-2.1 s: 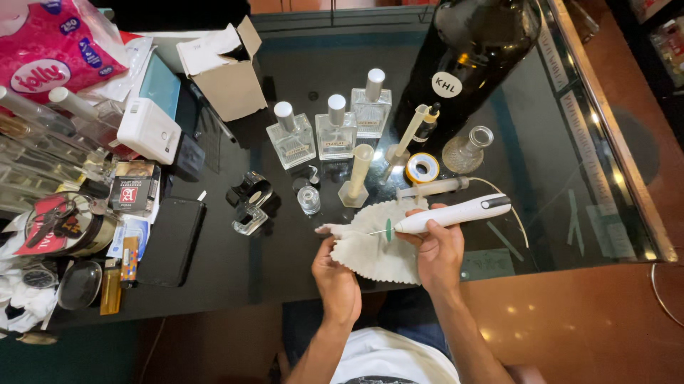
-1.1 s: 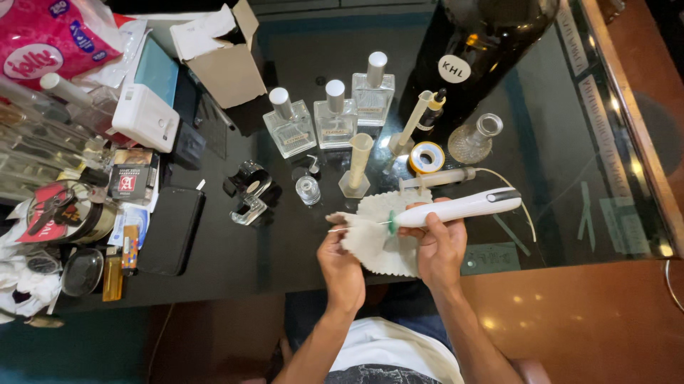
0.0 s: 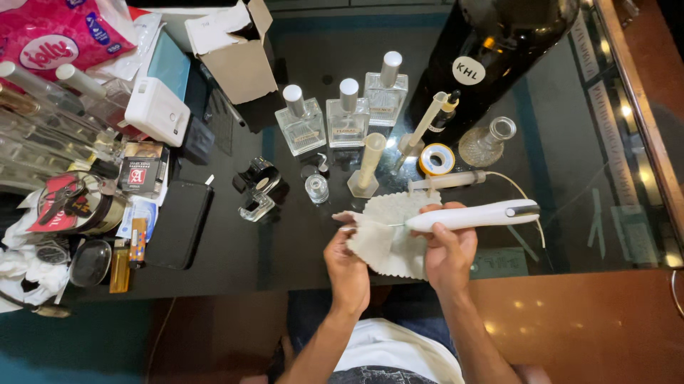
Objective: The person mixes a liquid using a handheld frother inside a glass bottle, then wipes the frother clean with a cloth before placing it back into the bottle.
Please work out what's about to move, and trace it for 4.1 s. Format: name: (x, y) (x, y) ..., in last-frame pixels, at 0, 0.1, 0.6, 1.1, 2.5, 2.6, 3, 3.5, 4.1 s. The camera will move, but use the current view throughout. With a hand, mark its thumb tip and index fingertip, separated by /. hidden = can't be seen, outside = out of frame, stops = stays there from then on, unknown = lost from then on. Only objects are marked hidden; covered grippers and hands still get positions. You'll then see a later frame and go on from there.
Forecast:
left hand: (376, 236)/(368, 225) (375, 235)/(368, 226) (376, 232)/(367, 225) (374, 232)/(365, 224) (377, 236)/(367, 221) (368, 237)/(355, 218) (353, 237)/(350, 226) (351, 237)/(347, 227) (366, 236)/(354, 220)

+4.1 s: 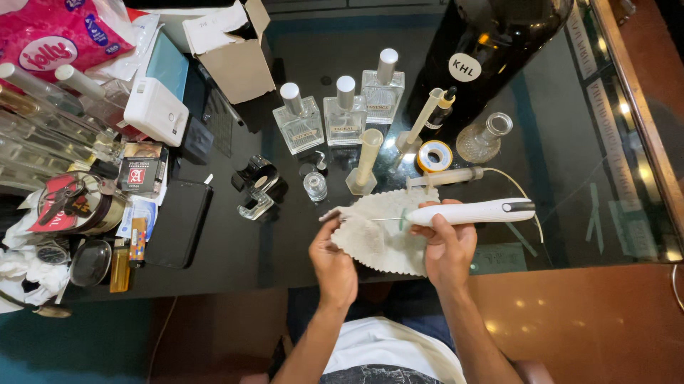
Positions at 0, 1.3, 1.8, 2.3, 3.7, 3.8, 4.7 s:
left hand: (365, 233)/(353, 217) (375, 224)/(377, 208) (386, 231)/(390, 210) (389, 218)/(388, 206) (385, 212)/(384, 203) (380, 217)/(381, 209) (393, 216)/(396, 215)

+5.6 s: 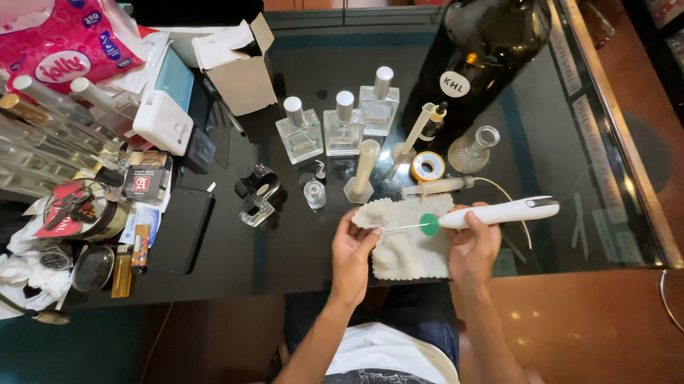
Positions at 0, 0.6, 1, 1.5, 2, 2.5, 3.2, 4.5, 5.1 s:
white handheld frother: (488, 214) (506, 202) (432, 215) (441, 211) (460, 212) (477, 206) (491, 199) (422, 176) (403, 179)
white cloth with zigzag edges: (406, 240) (367, 236) stops
small open clear glass bottle: (314, 194) (314, 194) (310, 197) (332, 215) (343, 222) (357, 230) (355, 223) (360, 228) hidden
left hand: (380, 233)/(365, 210) (333, 213)/(293, 188) (321, 203)/(300, 187) (344, 225)/(322, 201) (355, 230)/(339, 207) (367, 239)/(355, 215) (369, 230)/(353, 204) (380, 236)/(364, 217) (371, 232)/(371, 221)
right hand: (470, 213)/(475, 204) (475, 199)/(487, 192) (413, 219)/(418, 212) (422, 215)/(424, 208) (440, 213)/(446, 207) (454, 209)/(462, 205) (463, 199)/(471, 192) (372, 200)/(382, 177) (394, 203)/(368, 171)

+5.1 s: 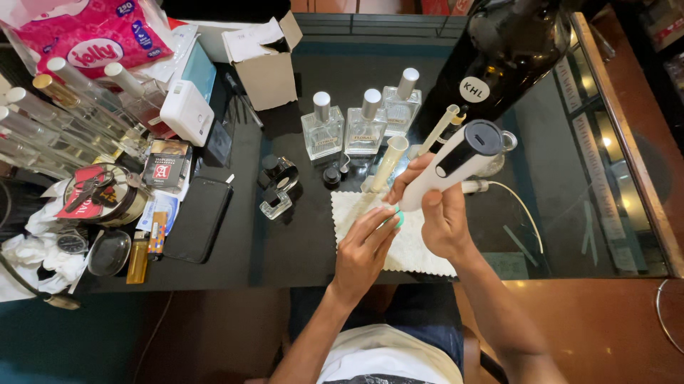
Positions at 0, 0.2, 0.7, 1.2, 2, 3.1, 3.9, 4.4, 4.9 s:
right hand: (433, 196)/(404, 166) (430, 186)/(404, 158) (443, 176)/(407, 157) (435, 172)/(402, 159) (438, 176)/(402, 162) stops

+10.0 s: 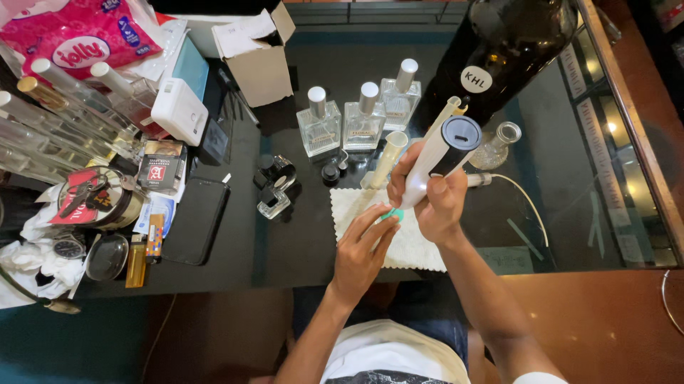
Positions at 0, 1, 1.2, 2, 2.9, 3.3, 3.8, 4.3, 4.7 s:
white handheld frother: (433, 164) (437, 163) (439, 163) (435, 165) (440, 160) stops
right hand: (439, 177)/(401, 161) (440, 180)/(400, 162) (445, 181)/(402, 162) (441, 182)/(401, 163) (449, 176)/(406, 160) (450, 179)/(408, 159) (456, 177)/(412, 158) (449, 178)/(408, 160) (450, 179)/(408, 160)

